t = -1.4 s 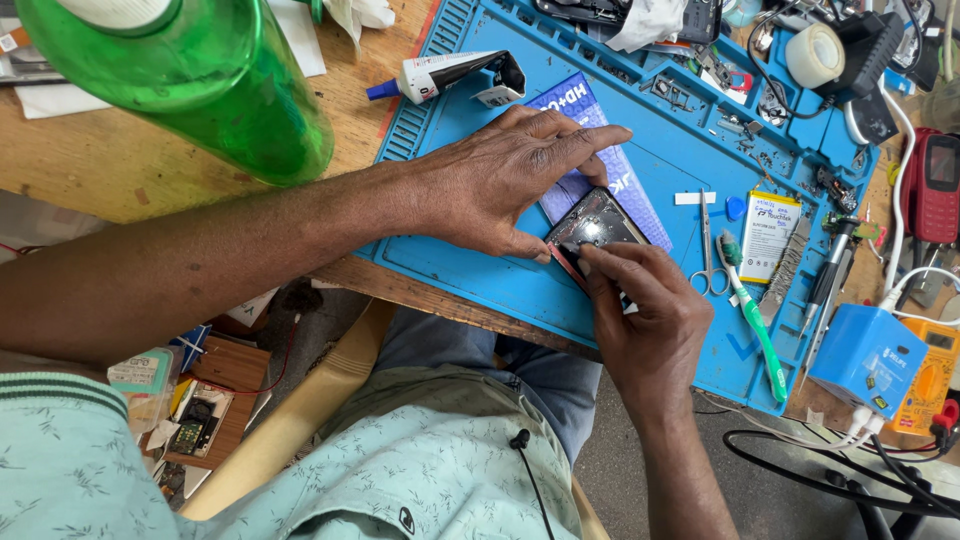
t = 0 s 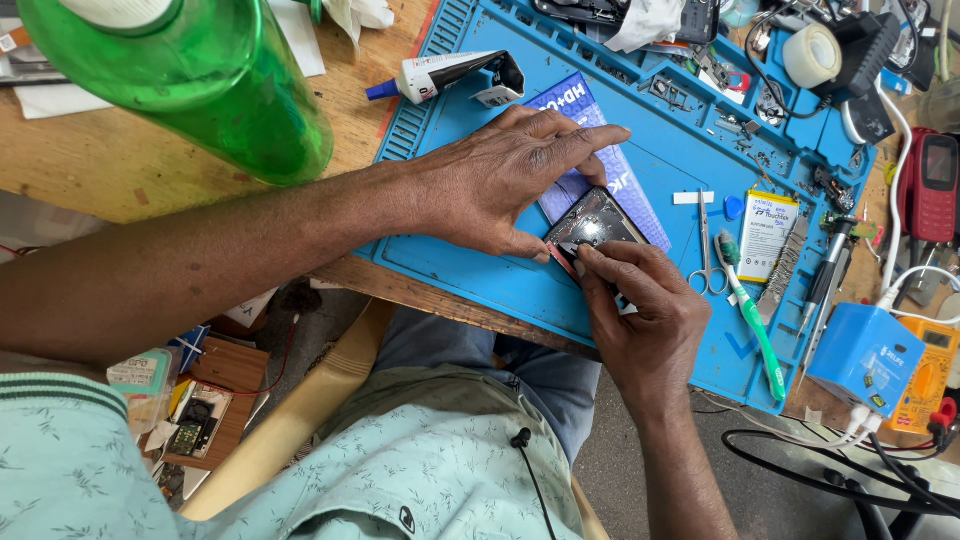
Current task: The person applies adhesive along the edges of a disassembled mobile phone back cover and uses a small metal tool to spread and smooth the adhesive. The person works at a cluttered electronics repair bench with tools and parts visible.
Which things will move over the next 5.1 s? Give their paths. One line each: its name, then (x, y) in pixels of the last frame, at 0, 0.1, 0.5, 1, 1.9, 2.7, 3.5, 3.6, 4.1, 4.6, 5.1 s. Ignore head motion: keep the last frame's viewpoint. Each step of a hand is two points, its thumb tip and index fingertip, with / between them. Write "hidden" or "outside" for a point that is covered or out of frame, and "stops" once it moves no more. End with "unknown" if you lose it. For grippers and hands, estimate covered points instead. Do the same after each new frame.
small metal blade tool: (570, 251) (570, 251) (571, 249) (574, 246) (572, 251) (570, 245) (567, 244) (568, 244) (572, 240) (590, 228) (616, 216)
right hand: (586, 267)/(586, 247) (585, 266)/(586, 247) (586, 266)/(587, 246) (590, 263)/(590, 243) (586, 265)/(589, 244) (580, 261)/(582, 245) (579, 261)/(581, 245) (578, 260)/(582, 245) (577, 260)/(583, 245) (609, 247)/(605, 219) (575, 239)/(584, 227)

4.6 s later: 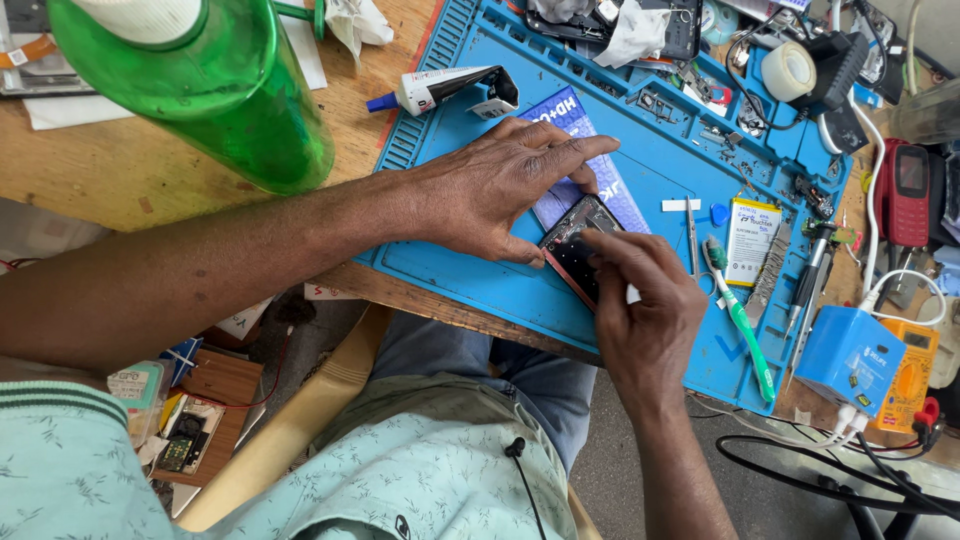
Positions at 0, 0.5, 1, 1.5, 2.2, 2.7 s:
small metal blade tool: (581, 237) (604, 225) (629, 213) (656, 200) (646, 327) (655, 350)
left hand: (532, 270)/(614, 142) (533, 269)/(614, 142) (531, 268)/(613, 144) (528, 270)/(615, 143) (574, 133)/(629, 69) (660, 108)/(670, 75)
right hand: (599, 255)/(594, 228) (566, 248)/(574, 236) (558, 247)/(568, 234) (654, 214)/(661, 216) (655, 346)/(656, 343) (661, 372)/(662, 370)

